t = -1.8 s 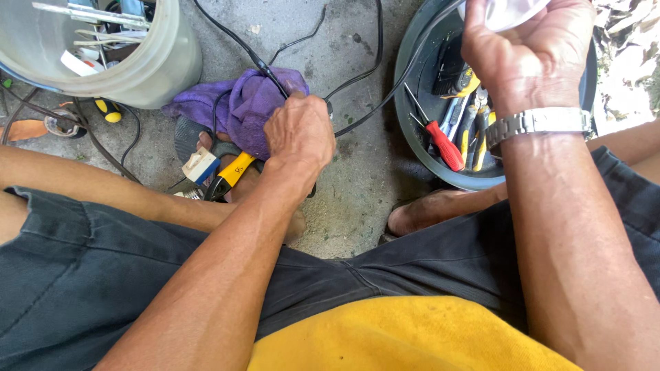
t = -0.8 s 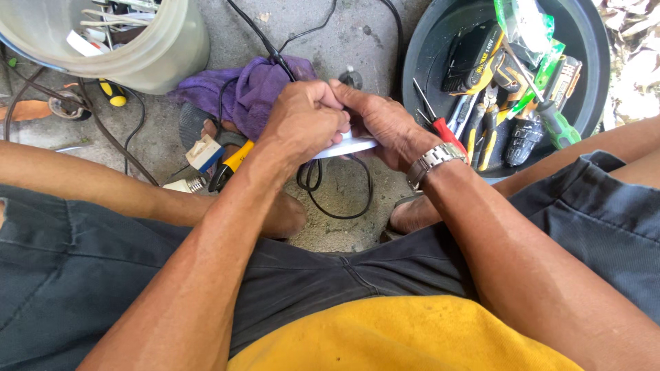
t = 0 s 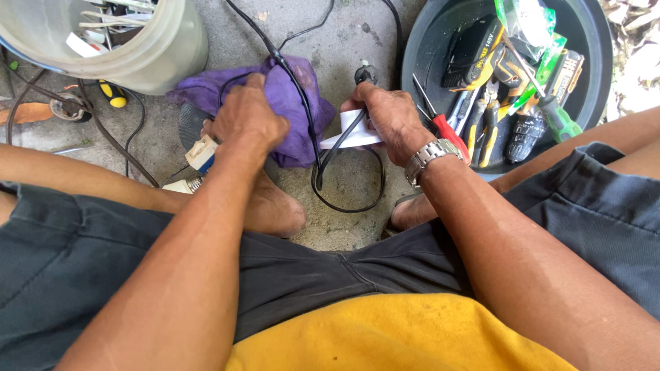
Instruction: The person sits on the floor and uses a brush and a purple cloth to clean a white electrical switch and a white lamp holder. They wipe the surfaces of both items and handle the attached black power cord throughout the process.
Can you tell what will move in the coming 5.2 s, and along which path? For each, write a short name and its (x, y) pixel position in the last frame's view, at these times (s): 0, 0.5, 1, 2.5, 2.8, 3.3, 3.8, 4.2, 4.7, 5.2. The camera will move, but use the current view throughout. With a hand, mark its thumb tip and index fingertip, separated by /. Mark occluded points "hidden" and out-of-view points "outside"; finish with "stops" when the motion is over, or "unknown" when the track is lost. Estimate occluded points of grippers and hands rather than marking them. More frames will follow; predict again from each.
white lamp holder: (353, 132) (348, 123) (333, 134) (356, 117) (357, 117) (355, 119) (355, 122) (355, 121) (353, 125) (359, 130)
black power cord: (340, 196) (327, 187) (320, 183) (330, 168) (332, 168) (331, 170) (332, 172) (332, 169) (332, 175) (337, 179)
purple cloth: (280, 105) (251, 82) (300, 94) (309, 59) stops
white light bulb: (181, 187) (181, 187) (181, 187) (181, 187) (166, 181) (143, 174) (146, 168) (178, 147) (254, 100) (306, 84)
small blue paintbrush: (202, 155) (202, 155) (202, 155) (202, 155) (202, 155) (215, 126) (218, 123) (217, 103) hidden hidden
left hand: (284, 125)/(254, 77) (219, 71)/(213, 73) (277, 65)/(278, 76) (214, 141)/(185, 131) (212, 167)/(197, 156) (201, 163)/(189, 152) (197, 155)/(189, 148) (196, 140)/(187, 131) (254, 65)/(222, 52) (267, 42)/(287, 51)
right hand: (356, 93)/(346, 110) (346, 91)/(343, 99) (317, 99)/(318, 100) (363, 83)/(367, 85) (365, 82)/(368, 85) (362, 83)/(362, 88) (358, 85)/(358, 88) (361, 85)/(359, 90) (362, 91)/(364, 94) (365, 96)/(366, 94)

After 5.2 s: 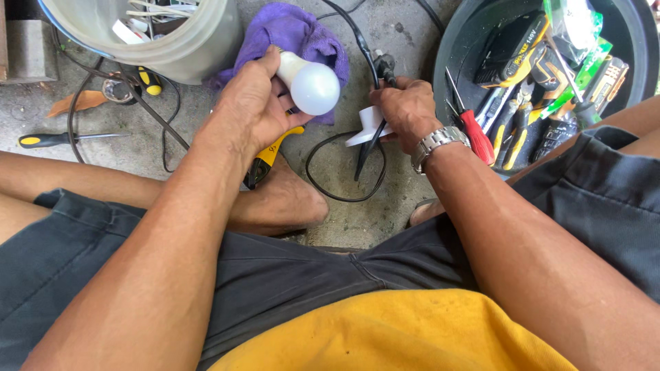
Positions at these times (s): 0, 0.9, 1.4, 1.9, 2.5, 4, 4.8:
white lamp holder: (369, 127) (352, 135) stops
black power cord: (351, 177) (336, 181) stops
purple cloth: (289, 41) (289, 41) (289, 41) (288, 46) (284, 56) (291, 67) (310, 55)
white light bulb: (308, 82) (302, 74) (357, 63) (332, 88) (327, 53) (311, 56) (277, 72)
left hand: (274, 45)/(294, 54) (280, 47)/(297, 44) (268, 62)/(257, 54) (281, 59)/(270, 61) (279, 14)/(292, 16) (282, 21)/outside (254, 46)/(275, 53)
right hand: (376, 92)/(377, 91) (343, 50)/(353, 51) (365, 29)/(357, 44) (344, 56)/(336, 73) (351, 37)/(339, 43) (330, 27)/(309, 73) (295, 65)/(286, 114)

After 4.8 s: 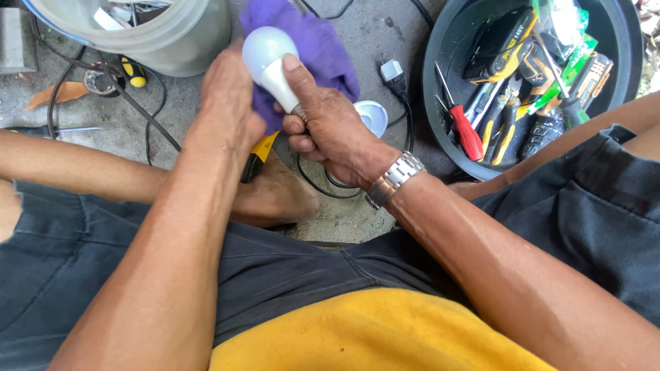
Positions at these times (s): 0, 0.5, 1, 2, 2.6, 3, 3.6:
purple cloth: (315, 52) (287, 80) (306, 39) (310, 71) (298, 63) stops
white light bulb: (274, 64) (297, 41) (304, 75) (334, 67) (324, 52) (319, 65) (321, 98)
left hand: (249, 34)/(271, 42) (276, 44)/(286, 33) (279, 36)/(288, 29) (321, 70)/(298, 39) (290, 60)/(299, 38) (308, 56)/(307, 21) (306, 83)/(314, 73)
right hand: (294, 58)/(283, 109) (327, 38)/(299, 87) (286, 95)/(307, 84) (312, 105)/(313, 85) (306, 88)/(314, 85) (306, 89)/(305, 88) (329, 45)/(316, 86)

